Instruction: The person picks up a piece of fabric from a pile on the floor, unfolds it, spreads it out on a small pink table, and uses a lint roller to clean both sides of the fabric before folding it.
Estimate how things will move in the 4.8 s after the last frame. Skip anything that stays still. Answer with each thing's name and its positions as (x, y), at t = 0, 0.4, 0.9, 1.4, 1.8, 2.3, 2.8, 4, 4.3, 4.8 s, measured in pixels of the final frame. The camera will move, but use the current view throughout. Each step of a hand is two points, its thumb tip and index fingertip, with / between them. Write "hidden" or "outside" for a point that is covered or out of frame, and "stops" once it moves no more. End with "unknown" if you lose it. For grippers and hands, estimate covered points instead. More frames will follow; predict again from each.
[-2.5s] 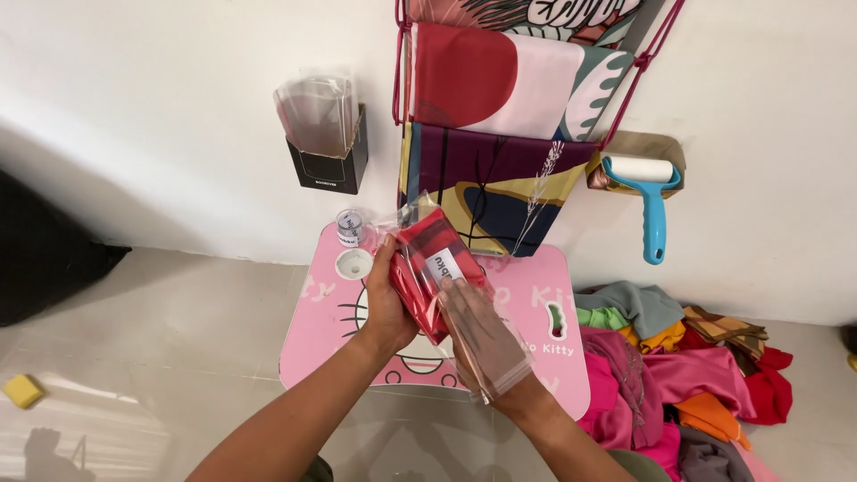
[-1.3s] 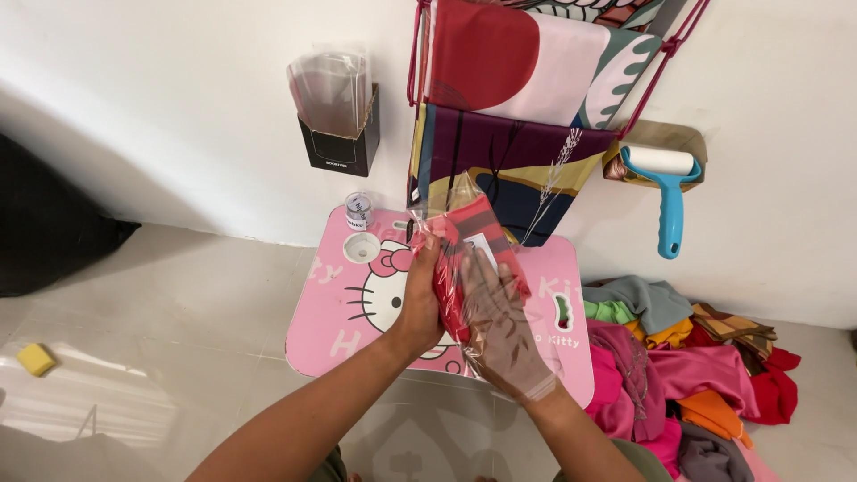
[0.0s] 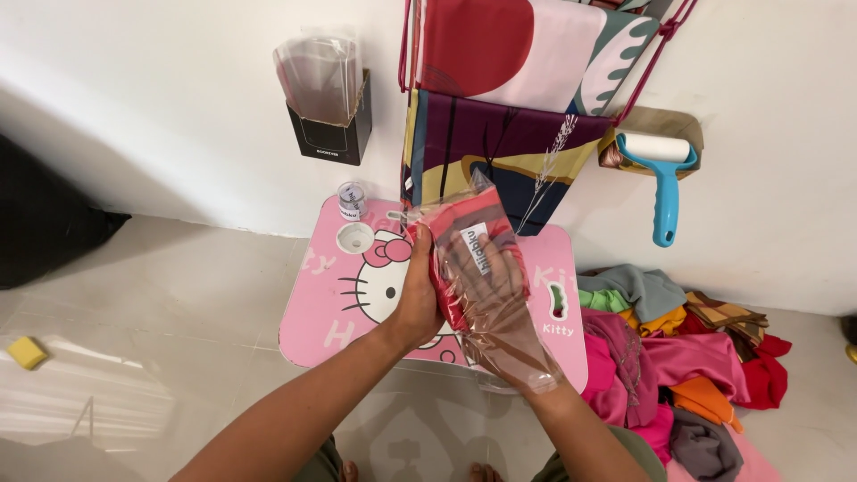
red scarf in clear plastic bag: (471, 257) (469, 255) (456, 248) (456, 253) (457, 255) (464, 253) (465, 251) (444, 250) (442, 246) (428, 236)
left hand: (424, 217)/(481, 220) (439, 222)/(456, 236) (422, 214)/(447, 224) (435, 222)/(447, 233) (450, 229)/(453, 232) (490, 263)/(475, 231) (449, 226)/(464, 226) (419, 218)/(444, 228) (421, 213)/(446, 219) (416, 210)/(421, 218)
right hand: (453, 293)/(447, 255) (451, 295)/(445, 261) (468, 279)/(449, 239) (469, 301)/(445, 271) (461, 288)/(448, 250) (460, 290)/(458, 253) (474, 290)/(458, 249) (434, 302)/(455, 254) (432, 311)/(456, 249) (459, 307)/(440, 270)

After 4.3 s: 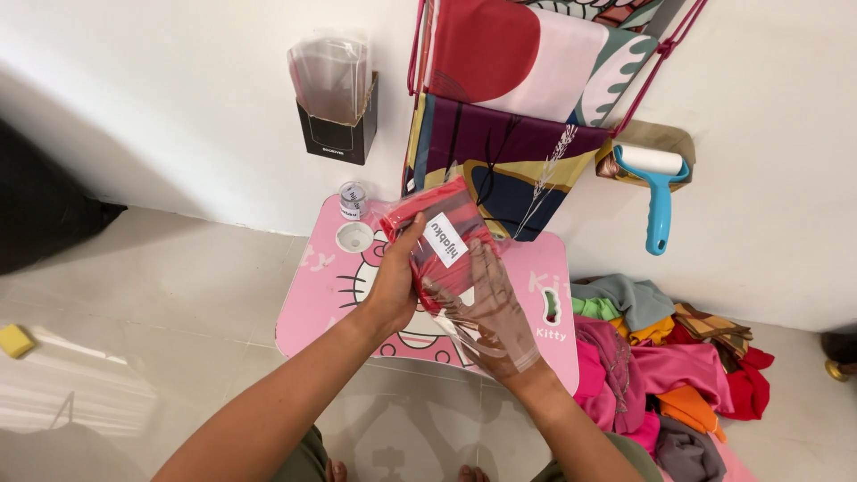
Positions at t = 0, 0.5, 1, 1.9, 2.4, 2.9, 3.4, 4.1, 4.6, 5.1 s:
red scarf in clear plastic bag: (445, 245) (431, 235) (438, 234) (484, 288) (486, 288) (469, 253) (427, 227) (456, 290) (451, 280) (459, 278)
left hand: (427, 211)/(449, 220) (421, 209)/(424, 217) (418, 209)/(429, 214) (489, 257)/(475, 264) (478, 251)/(477, 266) (452, 237)/(458, 244) (409, 217)/(428, 229) (442, 272)/(422, 222) (443, 255)/(431, 238) (442, 234)/(437, 242)
right hand: (432, 308)/(459, 248) (458, 305)/(442, 268) (465, 305)/(460, 260) (501, 248)/(496, 280) (516, 239)/(506, 266) (551, 235)/(525, 247) (444, 272)/(432, 261) (495, 273)/(484, 273) (503, 251)/(500, 246) (509, 246)/(509, 244)

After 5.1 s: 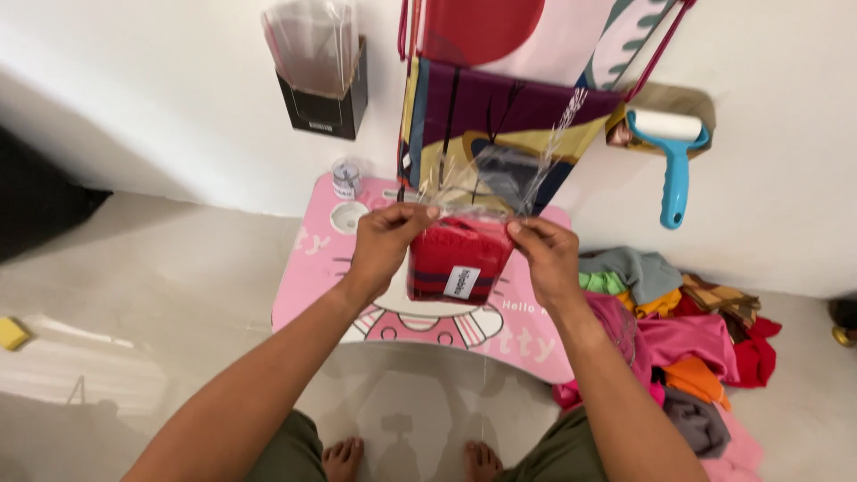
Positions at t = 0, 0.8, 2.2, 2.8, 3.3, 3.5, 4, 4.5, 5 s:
red scarf in clear plastic bag: (459, 258) (464, 265) (463, 271) (466, 272) (466, 273) (470, 272) (463, 277) (457, 294) (452, 289)
left hand: (440, 213)/(435, 222) (439, 230)/(438, 238) (433, 243)/(423, 236) (430, 244)/(446, 241) (444, 287)/(442, 261) (446, 287)/(440, 263) (454, 246)/(445, 271) (439, 275)/(411, 292) (465, 309)/(444, 265)
right hand: (512, 223)/(511, 221) (508, 244)/(516, 233) (511, 256)/(496, 248) (492, 283)/(499, 264) (487, 295)/(481, 261) (484, 290)/(482, 266) (477, 249)/(496, 254) (463, 284)/(486, 266) (455, 288)/(462, 261)

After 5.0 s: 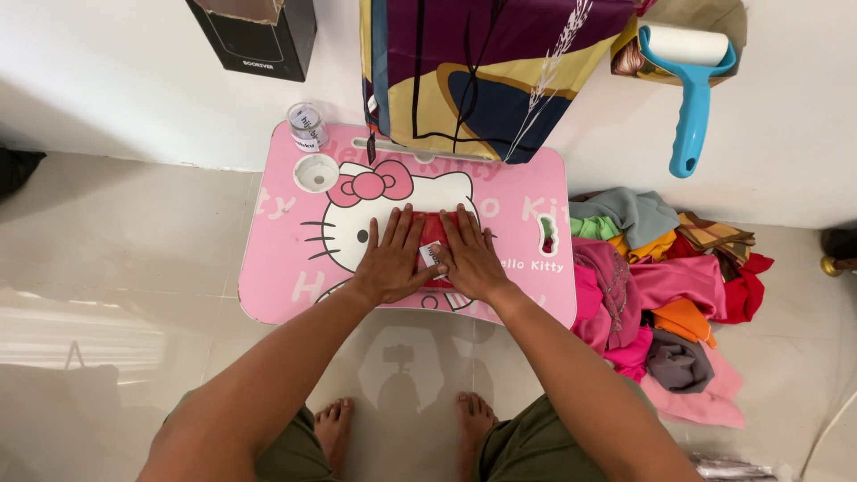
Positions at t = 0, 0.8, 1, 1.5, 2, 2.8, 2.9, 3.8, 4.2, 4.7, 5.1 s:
red scarf in clear plastic bag: (431, 246) (428, 246) (428, 245) (435, 248) (432, 242) (433, 245) (433, 244) (438, 242) (442, 221) (514, 234) outside
left hand: (446, 268)/(422, 219) (448, 265)/(422, 218) (447, 264)/(422, 217) (433, 237)/(399, 196) (435, 257)/(428, 222) (434, 256)/(426, 224) (435, 255)/(426, 223) (442, 236)/(384, 190) (438, 187)/(426, 183) (482, 178)/(460, 188) (697, 426)/(680, 425)
right hand: (434, 245)/(442, 213) (429, 244)/(439, 214) (429, 244)/(440, 213) (465, 218)/(485, 200) (434, 251)/(441, 219) (433, 250)/(441, 222) (433, 249)/(441, 220) (448, 209)/(460, 184) (477, 170)/(476, 171) (537, 198)/(557, 176) (824, 480)/(854, 452)

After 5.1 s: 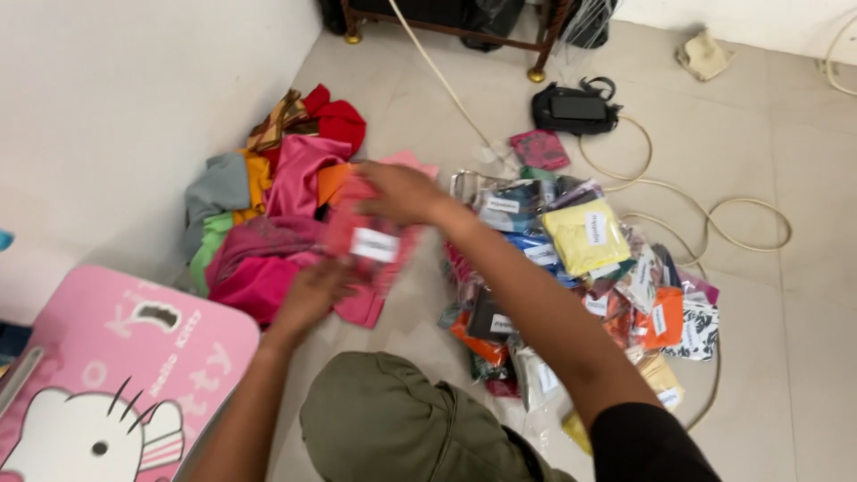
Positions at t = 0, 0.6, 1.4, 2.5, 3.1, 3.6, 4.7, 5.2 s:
red scarf in clear plastic bag: (370, 236) (553, 259) (526, 253) hidden hidden hidden hidden hidden
grey-mauve scarf: (375, 204) (375, 204) (355, 270) outside outside outside outside (146, 447)
left hand: (337, 265)/(346, 270) (334, 365)/(326, 339) outside/(206, 465) outside outside outside outside outside
right hand: (361, 215)/(357, 179) (547, 244)/(540, 209) (330, 275)/(338, 270) outside outside (51, 329)/(5, 332) outside (255, 345)/(251, 348)

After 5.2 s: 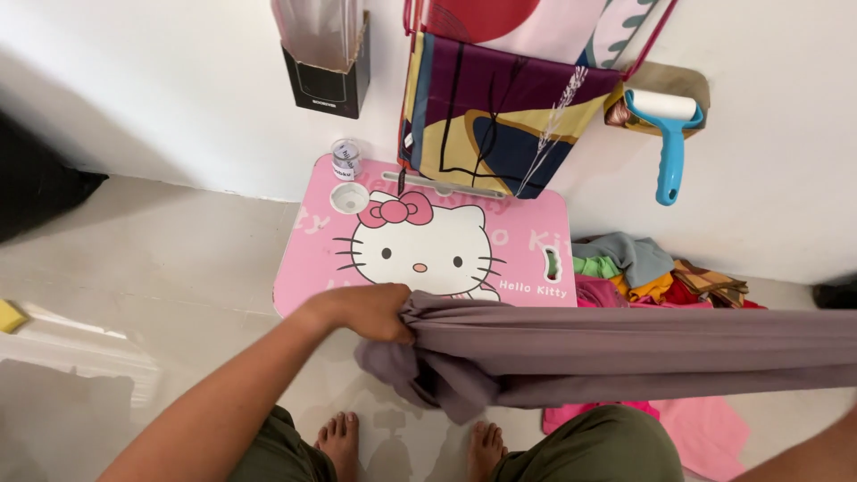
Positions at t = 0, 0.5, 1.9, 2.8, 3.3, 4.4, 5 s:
grey-mauve scarf: (536, 351) (514, 374) (437, 303) (443, 360) (427, 351) (441, 362) (453, 363)
left hand: (407, 338)/(388, 323) (388, 254)/(407, 246) (432, 202)/(439, 187) (444, 264)/(421, 245) (399, 221)/(375, 202) (490, 305)/(498, 239) (494, 280)/(503, 239)
right hand: (687, 442)/(680, 437) (559, 368)/(551, 361) (448, 353)/(438, 347) (461, 316)/(461, 314) (472, 307)/(465, 306) (483, 283)/(474, 276) (500, 275)/(508, 237)

